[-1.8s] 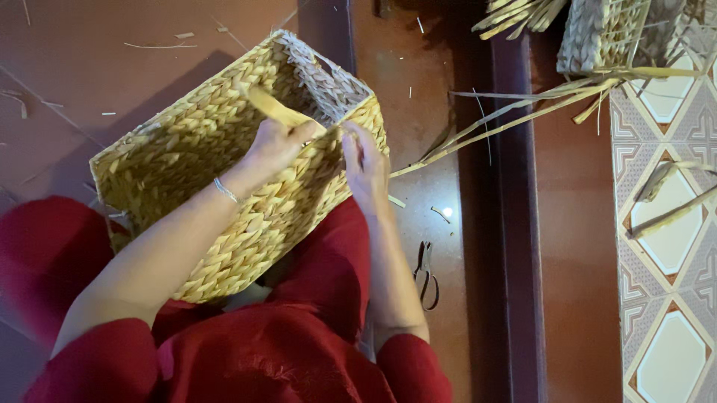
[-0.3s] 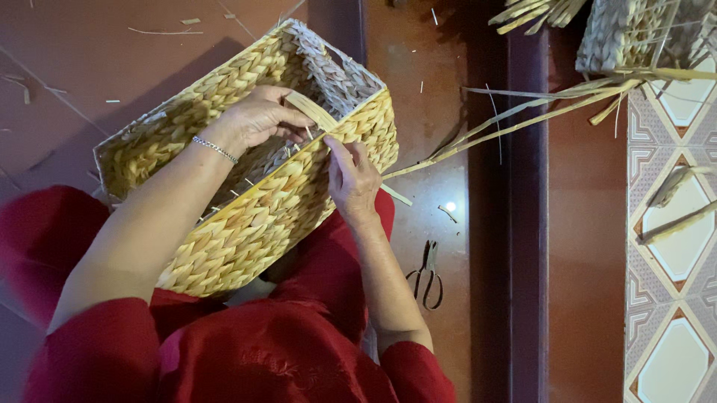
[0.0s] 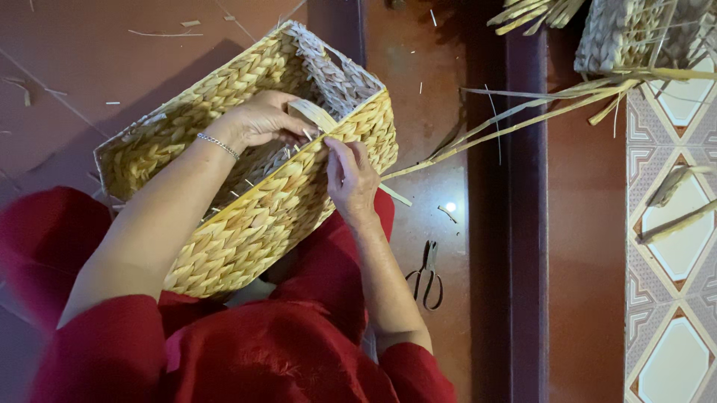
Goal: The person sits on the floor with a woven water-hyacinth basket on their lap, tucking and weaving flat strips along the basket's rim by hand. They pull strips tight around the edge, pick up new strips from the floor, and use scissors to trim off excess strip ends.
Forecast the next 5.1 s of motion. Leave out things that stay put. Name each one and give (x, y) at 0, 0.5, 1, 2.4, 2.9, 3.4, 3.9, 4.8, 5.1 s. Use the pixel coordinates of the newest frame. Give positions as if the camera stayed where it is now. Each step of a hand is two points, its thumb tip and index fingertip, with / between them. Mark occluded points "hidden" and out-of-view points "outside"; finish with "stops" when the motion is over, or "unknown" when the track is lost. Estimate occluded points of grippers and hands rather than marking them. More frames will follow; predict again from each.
short flat hyacinth strip: (314, 113) (311, 114) (306, 139) (330, 162) (322, 165) (328, 163) (287, 111) (304, 127) (309, 126)
left hand: (319, 127)/(325, 116) (318, 131)/(324, 116) (308, 131)/(318, 121) (322, 143)/(315, 139) (320, 151)/(316, 144) (314, 164)/(323, 139) (323, 120)/(321, 136) (278, 117)/(280, 110) (300, 121)/(309, 115)
right hand: (332, 153)/(329, 140) (316, 145)/(327, 139) (319, 163)/(326, 164) (336, 180)/(334, 181) (318, 183)/(320, 198) (329, 186)/(331, 205) (341, 149)/(342, 133) (327, 167)/(323, 151) (330, 170)/(318, 150)

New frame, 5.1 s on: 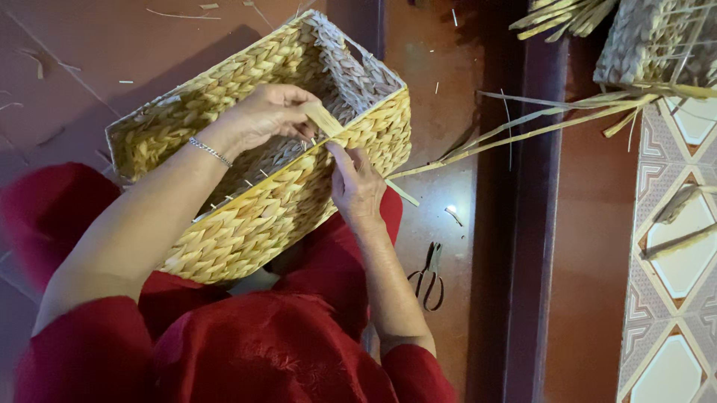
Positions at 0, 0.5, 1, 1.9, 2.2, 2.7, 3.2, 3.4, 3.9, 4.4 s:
short flat hyacinth strip: (323, 119) (324, 119) (326, 119) (331, 164) (326, 154) (323, 164) (325, 158) (319, 145) (301, 118) (312, 134)
left hand: (314, 113)/(324, 108) (325, 134)/(333, 116) (329, 137)/(333, 119) (327, 140)/(328, 135) (325, 145)/(315, 139) (322, 148)/(311, 145) (313, 168)/(314, 151) (320, 140)/(317, 140) (313, 127)/(303, 89) (296, 129)/(310, 123)
right hand: (340, 165)/(330, 143) (335, 165)/(335, 145) (325, 153)/(336, 143) (338, 188)/(343, 189) (328, 168)/(329, 178) (317, 177)/(323, 192) (321, 173)/(320, 188) (325, 156)/(319, 165) (329, 137)/(337, 122) (325, 172)/(316, 151)

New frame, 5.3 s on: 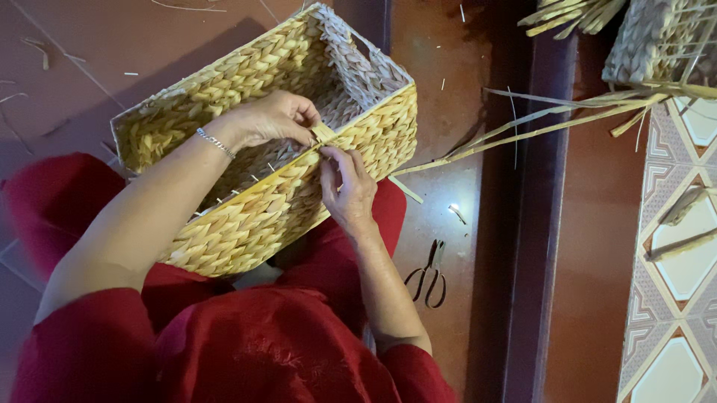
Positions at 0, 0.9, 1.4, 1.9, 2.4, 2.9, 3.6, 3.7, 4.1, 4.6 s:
short flat hyacinth strip: (323, 133) (319, 159) (319, 157) (320, 161) (320, 153) (318, 140) stops
left hand: (320, 145)/(328, 128) (304, 154)/(325, 137) (299, 164)/(306, 147) (310, 155)/(310, 147) (308, 164)/(314, 156) (314, 146)/(308, 147) (304, 139)/(311, 132) (299, 141)/(313, 134) (315, 140)/(321, 132) (319, 146)/(324, 144)
right hand: (326, 163)/(326, 149) (324, 176)/(328, 178) (319, 165)/(322, 184) (315, 172)/(316, 182) (319, 166)/(325, 168) (327, 144)/(327, 133) (339, 171)/(322, 154) (338, 172)/(323, 154) (331, 179)/(319, 156) (320, 162)/(329, 157)

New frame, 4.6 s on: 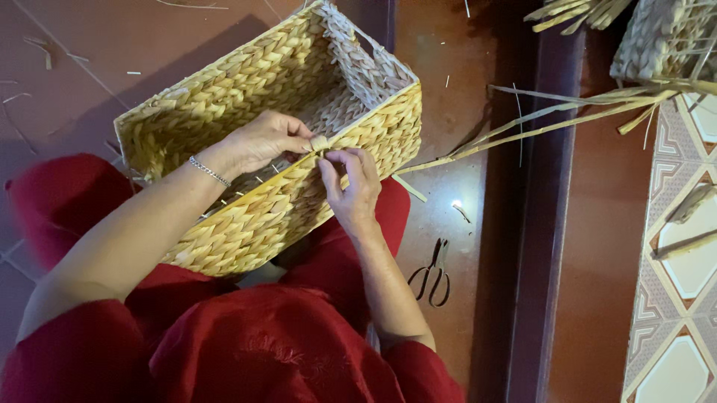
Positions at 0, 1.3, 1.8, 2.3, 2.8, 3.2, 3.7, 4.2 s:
woven water-hyacinth basket: (269, 139) (253, 150) (256, 137) (258, 126) (261, 127) (260, 132) (265, 136) (265, 136)
long dried hyacinth strip: hidden hidden hidden (570, 12) (565, 5) (500, 95) (420, 115) (421, 172)
left hand: (323, 145)/(328, 142) (305, 144)/(293, 141) (287, 156)/(276, 154) (265, 174)/(256, 170) (269, 176)/(258, 171) (278, 151)/(274, 138) (329, 194)/(328, 174) (315, 196)/(333, 188)
right hand: (324, 161)/(333, 156) (295, 170)/(300, 175) (501, 54)/(507, 46) (537, 6)/(544, 18) (505, 17)/(504, 16) (409, 168)/(405, 156) (289, 255)/(292, 245) (333, 221)/(348, 201)

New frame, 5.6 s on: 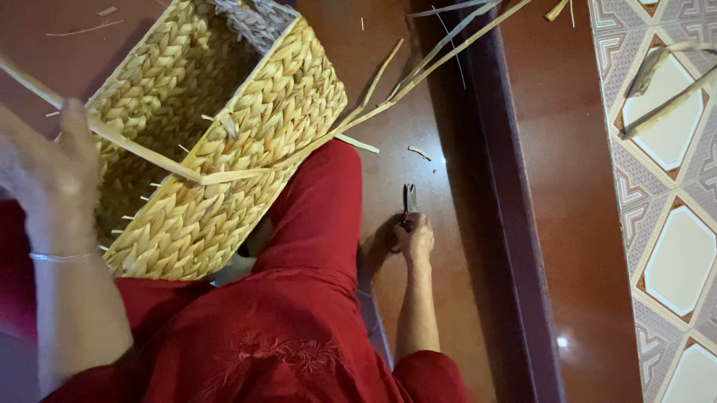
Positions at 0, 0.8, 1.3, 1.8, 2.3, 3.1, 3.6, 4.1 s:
long dried hyacinth strip: hidden (254, 95) (273, 148) (280, 158) (268, 157) (255, 155) (217, 149) (254, 153)
black metal scissors: (409, 215) (404, 217) (405, 221) (381, 219) (378, 220) (390, 219) (400, 207) (403, 208)
right hand: (393, 222)/(410, 211) (401, 225)/(415, 214) (398, 212)/(397, 198) (378, 211)/(366, 190) (375, 201)/(359, 213) (387, 193)/(369, 202) (389, 205)/(401, 200) (323, 195)/(319, 190)

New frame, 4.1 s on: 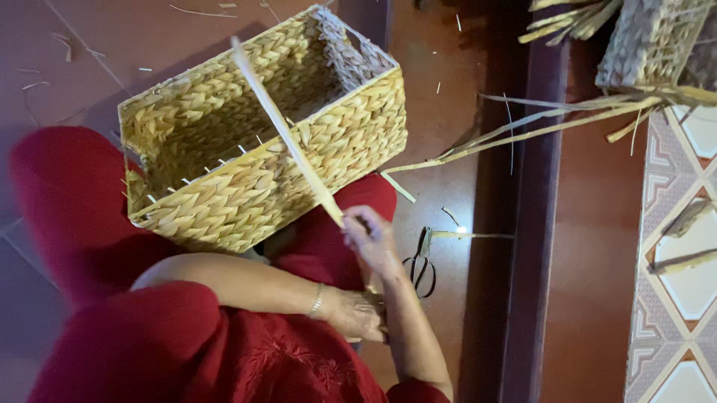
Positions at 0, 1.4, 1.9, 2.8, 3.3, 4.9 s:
long dried hyacinth strip: (300, 162) (343, 185) (343, 197) (340, 218) (337, 218) hidden
left hand: (370, 336)/(395, 343) (336, 208)/(335, 190) (334, 203)/(335, 195) (335, 194)/(337, 196) (335, 204)/(334, 198) unknown
right hand: (347, 222)/(345, 216) (346, 198)/(353, 195) (345, 203)/(349, 199) (356, 204)/(353, 201) (346, 209)/(348, 201) (526, 288)/(534, 290)

